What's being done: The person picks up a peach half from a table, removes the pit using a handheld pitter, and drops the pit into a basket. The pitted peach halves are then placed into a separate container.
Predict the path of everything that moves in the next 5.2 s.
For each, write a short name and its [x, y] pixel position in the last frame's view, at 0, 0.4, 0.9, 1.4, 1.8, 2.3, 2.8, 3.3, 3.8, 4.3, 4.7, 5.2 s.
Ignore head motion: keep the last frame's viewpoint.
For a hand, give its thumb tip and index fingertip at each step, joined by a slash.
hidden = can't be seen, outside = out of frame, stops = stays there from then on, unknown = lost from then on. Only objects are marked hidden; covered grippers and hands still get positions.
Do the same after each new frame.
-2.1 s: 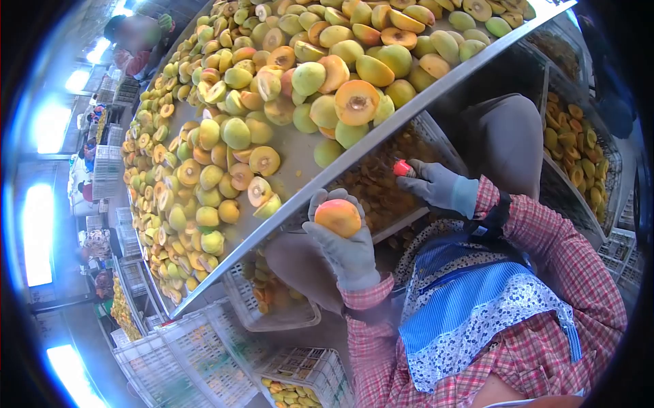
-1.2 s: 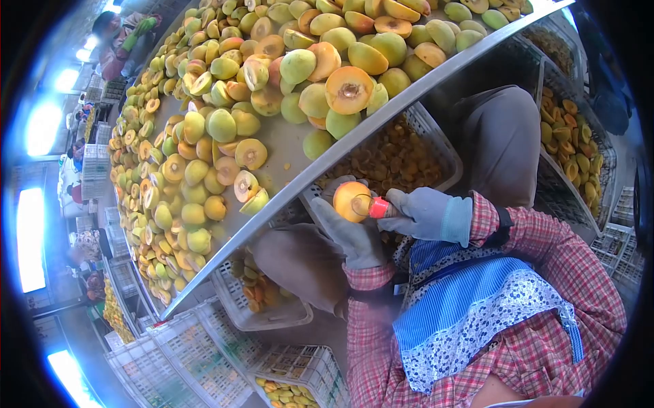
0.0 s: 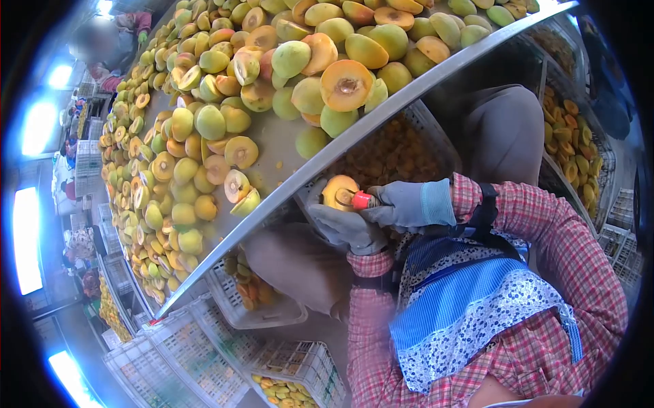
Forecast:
red-collared handheld pitter: [361, 201] [358, 194] [360, 200] [369, 209] [372, 206] [379, 188] [384, 169] [388, 156] [381, 165] [384, 195] stops
orange blushed peach half: [340, 193] [337, 183] [343, 194] [356, 199] [362, 192] [370, 172] [361, 184] hidden hidden hidden hidden hidden
pale-faced peach half: [236, 186] [236, 186] [236, 186] [236, 186] [236, 186] [236, 186] [236, 186] [236, 186] [237, 195] [357, 191] stops
left hand: [320, 203]/[326, 185] [320, 194]/[318, 179] [318, 195]/[326, 177] [326, 180]/[351, 185] [335, 173]/[369, 180] [345, 156]/[371, 160] [345, 176]/[339, 171] [204, 210]/[195, 212] [235, 190]/[233, 184] [321, 188]/[345, 170] [341, 178]/[353, 170] [321, 179]/[356, 164]
right hand: [364, 215]/[370, 212] [363, 209]/[368, 213] [363, 215]/[377, 224] [375, 223]/[397, 229] [379, 211]/[392, 216] [389, 193]/[393, 204] [394, 155]/[402, 159] [395, 168]/[403, 160] [389, 181]/[393, 169] [392, 214]/[402, 205] [388, 210]/[392, 198] [388, 210]/[390, 205]

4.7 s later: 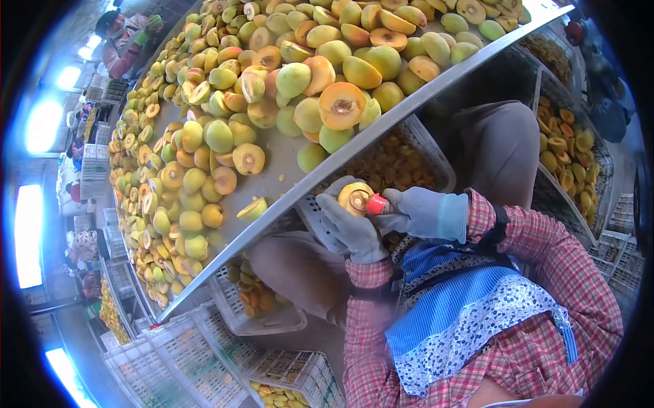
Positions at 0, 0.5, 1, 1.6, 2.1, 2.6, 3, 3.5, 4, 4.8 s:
red-collared handheld pitter: [376, 205] [373, 206] [378, 217] [380, 205] [382, 190] [393, 156] [385, 169] [382, 183] [369, 208] [370, 205]
pale-faced peach half: [355, 198] [356, 199] [362, 207] [366, 193] [368, 179] [300, 262] hidden hidden hidden hidden
yellow-green peach half: [252, 209] [252, 209] [252, 209] [252, 209] [252, 209] [252, 209] [252, 209] [309, 216] [349, 205] [351, 197]
left hand: [337, 190]/[349, 183] [319, 191]/[352, 178] [333, 178]/[354, 177] [332, 173]/[369, 177] [354, 170]/[352, 166] [273, 249]/[292, 245] [249, 203]/[233, 200] [287, 200]/[309, 190] [314, 203]/[338, 184] [319, 190]/[344, 177]
right hand: [381, 219]/[386, 209] [381, 220]/[384, 216] [385, 229]/[386, 223] [387, 217]/[397, 229] [388, 193]/[396, 211] [397, 168]/[403, 161] [390, 181]/[399, 171] [385, 200]/[388, 198] [374, 225]/[385, 215] [372, 221]/[374, 216]

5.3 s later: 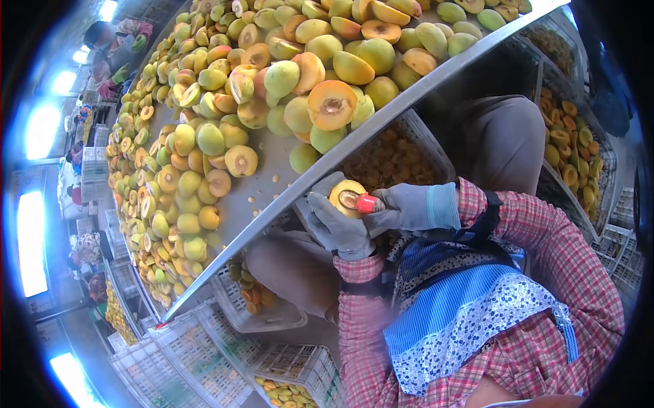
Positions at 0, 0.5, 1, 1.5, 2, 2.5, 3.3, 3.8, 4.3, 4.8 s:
red-collared handheld pitter: [366, 204] [366, 198] [367, 208] [367, 204] [355, 200] [357, 201] [364, 167] [379, 165] [377, 175] [377, 195]
yellow-green peach half: [347, 198] [345, 194] [351, 196] [353, 192] [345, 192] [346, 191] [336, 191] [208, 302] hidden hidden
yellow peach half: [241, 161] [241, 161] [241, 161] [241, 161] [241, 161] [241, 161] [241, 161] [241, 161] [246, 158] [327, 222]
left hand: [320, 194]/[337, 179] [306, 199]/[331, 177] [320, 179]/[354, 182] [332, 175]/[353, 175] [324, 175]/[320, 167] [330, 173]/[334, 166] [343, 188]/[324, 177] [202, 247]/[190, 243] [254, 164]/[231, 161] [303, 228]/[319, 199]
right hand: [370, 220]/[374, 218] [370, 213]/[376, 216] [370, 223]/[377, 226] [369, 218]/[392, 226] [353, 212]/[384, 223] [355, 214]/[384, 224] [373, 180]/[383, 183] [386, 177]/[400, 166] [383, 188]/[392, 175] [381, 214]/[385, 203]

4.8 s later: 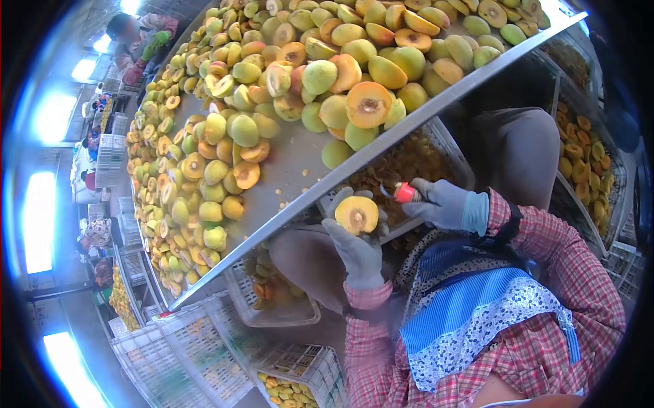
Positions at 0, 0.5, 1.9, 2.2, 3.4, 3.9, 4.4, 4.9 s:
red-collared handheld pitter: [405, 193] [392, 204] [387, 180] [388, 169] [396, 166] [397, 177] [391, 188] [389, 194]
yellow peach half: [357, 215] [368, 201] [355, 188] [371, 184] [378, 181] [366, 185] [374, 183] [373, 186]
left hand: [334, 218]/[350, 193] [339, 207]/[356, 187] [347, 186]/[343, 174] [382, 192]/[378, 178] [388, 183]/[373, 169] [366, 182]/[359, 171] [363, 181]/[366, 168] [386, 183]/[365, 174]
right hand: [408, 210]/[411, 202] [395, 220]/[406, 210] [388, 192]/[392, 199] [391, 178]/[390, 195] [392, 178]/[388, 164] [396, 190]/[402, 190] [393, 202]/[404, 194] [392, 208]/[392, 195]

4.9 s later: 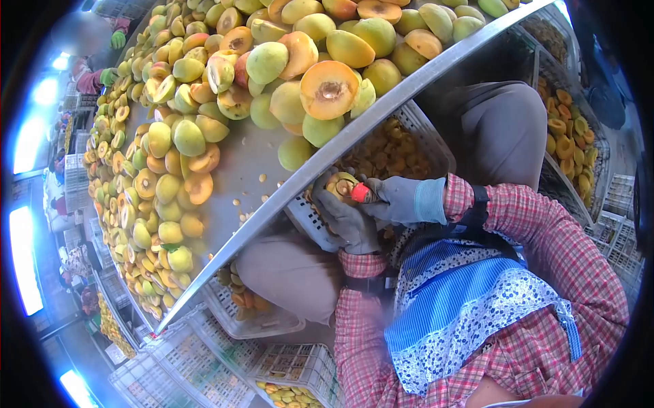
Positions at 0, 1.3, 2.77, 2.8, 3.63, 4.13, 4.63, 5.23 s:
red-collared handheld pitter: [361, 193] [360, 207] [360, 206] [359, 203] [381, 152] [374, 167] [369, 178] [368, 201]
yellow peach half: [341, 186] [341, 199] [348, 191] [346, 190] [271, 282] hidden hidden hidden
orange-faced peach half: [198, 188] [198, 188] [198, 188] [198, 188] [198, 188] [198, 188] [201, 208] [337, 196]
left hand: [355, 180]/[330, 172] [357, 191]/[320, 184] [318, 180]/[341, 170] [317, 180]/[339, 169] [247, 274]/[253, 269] [184, 209]/[171, 206] [211, 205]/[192, 193] [340, 190]/[322, 184]
right hand: [366, 210]/[364, 192] [366, 225]/[365, 209] [370, 216]/[384, 234] [369, 213]/[384, 231] [387, 169]/[394, 159] [381, 185]/[388, 172] [377, 193]/[382, 176] [373, 218]/[382, 212]

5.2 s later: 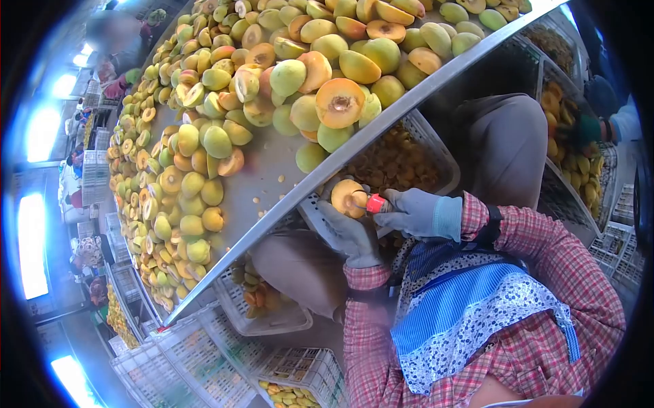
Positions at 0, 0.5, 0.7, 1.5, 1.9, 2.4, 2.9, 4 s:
red-collared handheld pitter: [376, 204] [370, 207] [370, 210] [396, 166] [390, 177] [383, 186] [380, 186] [348, 211]
orange-faced peach half: [348, 198] [350, 196] [352, 198] [331, 226] [303, 234] hidden hidden hidden
green-skinned peach half: [217, 142] [217, 142] [217, 142] [217, 142] [217, 142] [217, 142] [219, 174] [321, 213]
left hand: [351, 192]/[335, 187] [341, 193]/[340, 187] [335, 193]/[340, 184] [308, 220]/[317, 210] [286, 236]/[275, 235] [205, 217]/[172, 206] [226, 180]/[204, 152] [297, 220]/[305, 192]
right hand: [380, 219]/[389, 214] [376, 222]/[382, 220] [376, 224]/[381, 223] [395, 179]/[401, 180] [395, 189]/[405, 182] [390, 199]/[397, 187] [386, 197]/[394, 191] [354, 231]/[362, 219]

